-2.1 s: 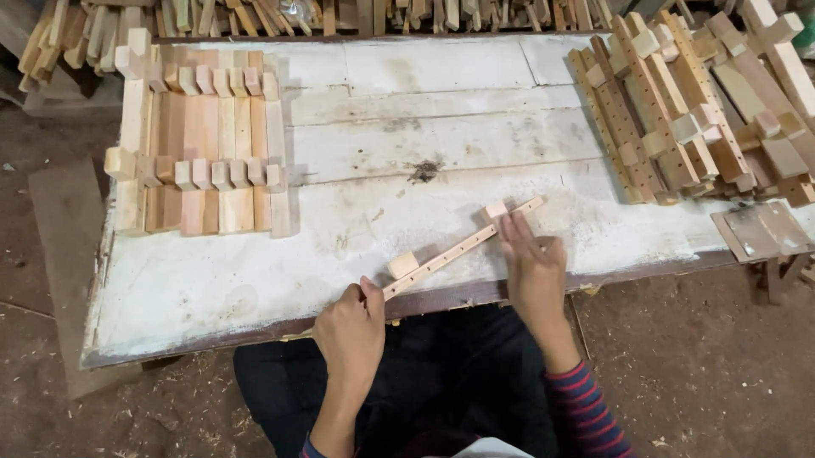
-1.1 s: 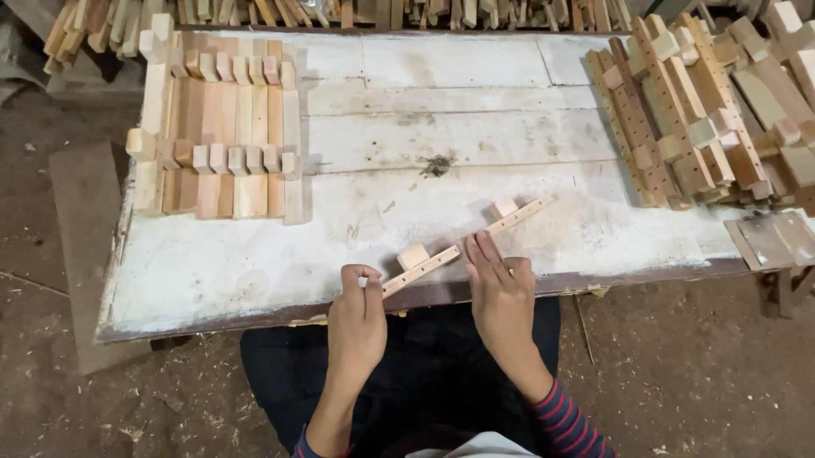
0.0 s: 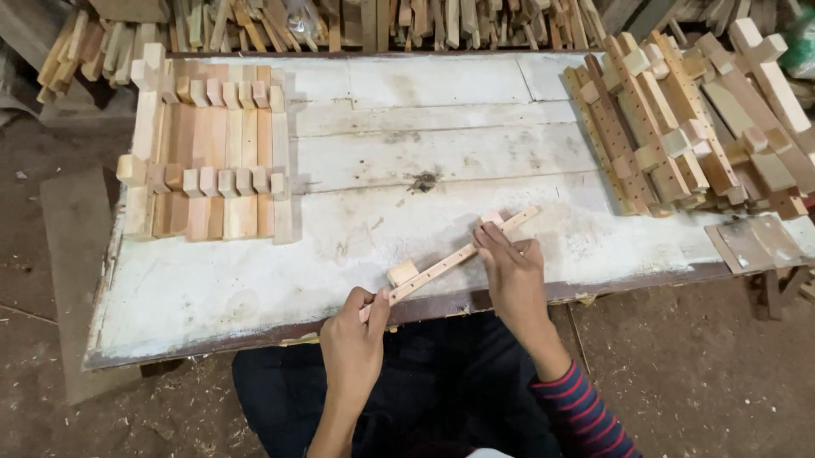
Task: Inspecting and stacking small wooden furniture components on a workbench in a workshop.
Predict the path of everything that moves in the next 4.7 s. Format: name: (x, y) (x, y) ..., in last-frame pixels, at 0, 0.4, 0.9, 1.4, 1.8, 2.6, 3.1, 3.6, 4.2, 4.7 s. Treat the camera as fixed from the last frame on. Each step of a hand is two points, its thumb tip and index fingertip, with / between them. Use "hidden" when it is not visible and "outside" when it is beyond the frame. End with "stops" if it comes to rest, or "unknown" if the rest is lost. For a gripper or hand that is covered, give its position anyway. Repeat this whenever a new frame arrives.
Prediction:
drilled wooden rail with two blocks: (447, 263) (446, 262) (446, 262) (445, 261) (443, 261) (448, 261) (444, 258) (445, 257) (439, 218) (446, 249)
left hand: (384, 295)/(379, 319) (383, 291)/(372, 322) (385, 291)/(376, 315) (377, 288)/(372, 310) (370, 289)/(367, 305) (382, 288)/(370, 304) (366, 286)/(365, 305) (367, 282)/(363, 302) (410, 214)/(379, 201) (417, 252)/(424, 237)
right hand: (479, 253)/(476, 231) (486, 231)/(485, 211) (478, 244)/(481, 219) (477, 238)/(475, 218) (404, 320)/(395, 296) (396, 302)/(393, 277) (474, 245)/(477, 222) (485, 249)/(484, 224) (536, 243)/(539, 226) (566, 243)/(559, 233)

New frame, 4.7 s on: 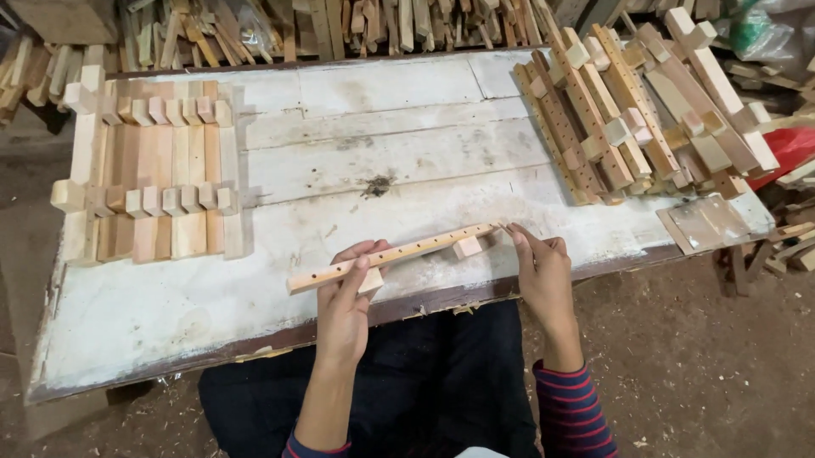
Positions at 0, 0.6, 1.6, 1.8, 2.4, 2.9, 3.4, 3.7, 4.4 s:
drilled wooden rail with two blocks: (395, 254) (396, 270) (396, 277) (395, 271) (392, 267) (396, 266) (401, 262) (387, 261) (388, 225)
small piece of sandpaper: (508, 229) hidden hidden (464, 251) (477, 244) (490, 232) (474, 228) (464, 226) (472, 211)
left hand: (364, 260)/(374, 244) (371, 274)/(381, 274) (365, 281)/(368, 295) (366, 277)/(368, 293) (361, 274)/(362, 294) (372, 272)/(371, 293) (352, 278)/(378, 286) (306, 283)/(343, 275) (403, 234)/(332, 200)
right hand: (518, 240)/(513, 230) (447, 264)/(444, 247) (461, 280)/(457, 258) (461, 275)/(460, 255) (477, 256)/(475, 238) (493, 248)/(486, 230) (442, 259)/(441, 237) (462, 237)/(464, 222) (476, 221)/(476, 209)

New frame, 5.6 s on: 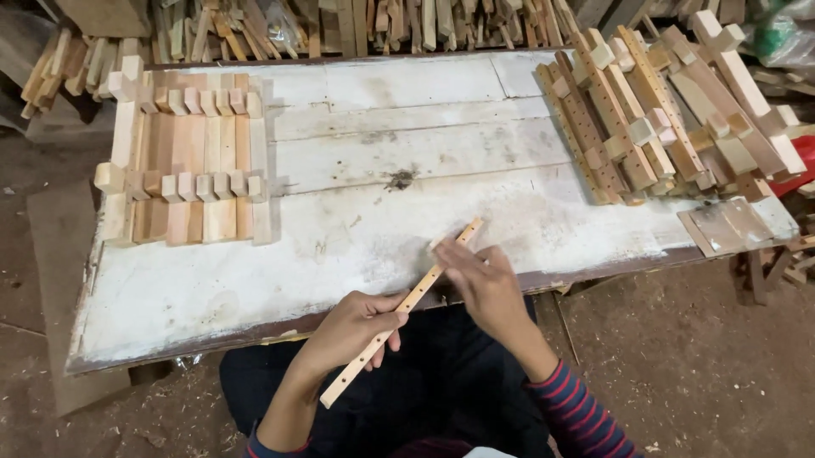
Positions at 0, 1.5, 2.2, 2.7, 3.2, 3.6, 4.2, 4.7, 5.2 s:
drilled wooden rail with two blocks: (407, 304) (402, 299) (398, 298) (397, 298) (400, 300) (403, 304) (400, 278) (394, 274) (390, 276)
small piece of sandpaper: hidden hidden hidden hidden hidden hidden (506, 219) (471, 221) (473, 222)
left hand: (407, 318)/(412, 298) (399, 312)/(408, 304) (390, 307)/(401, 295) (391, 309)/(402, 299) (401, 309)/(409, 310) (404, 313)/(408, 310) (381, 308)/(391, 278) (342, 320)/(345, 301) (338, 302)/(344, 313)
right hand: (445, 270)/(438, 257) (440, 251)/(439, 231) (454, 252)/(451, 233) (448, 256)/(447, 235) (445, 247)/(442, 228) (443, 256)/(438, 237) (517, 227)/(504, 215) (472, 235)/(471, 214) (476, 237)/(472, 217)

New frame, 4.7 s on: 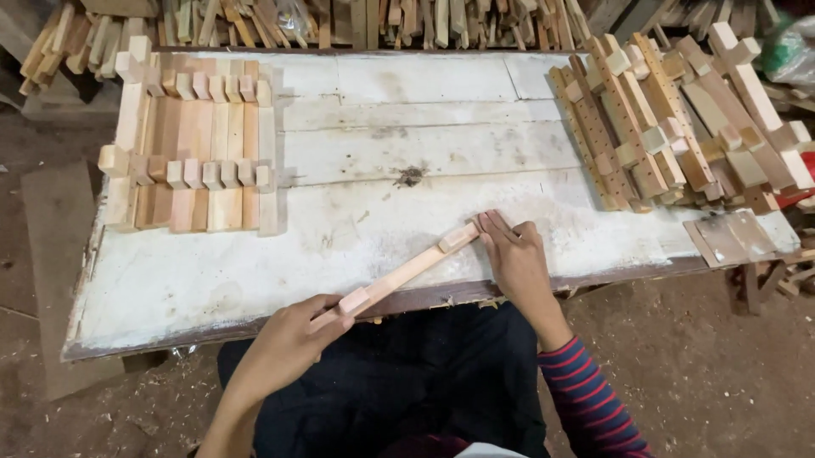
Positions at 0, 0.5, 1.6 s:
left hand: (349, 318)/(351, 298) (347, 299)/(351, 311) (384, 323)/(363, 304)
right hand: (482, 237)/(481, 216) (485, 239)/(482, 219) (466, 246)/(474, 223)

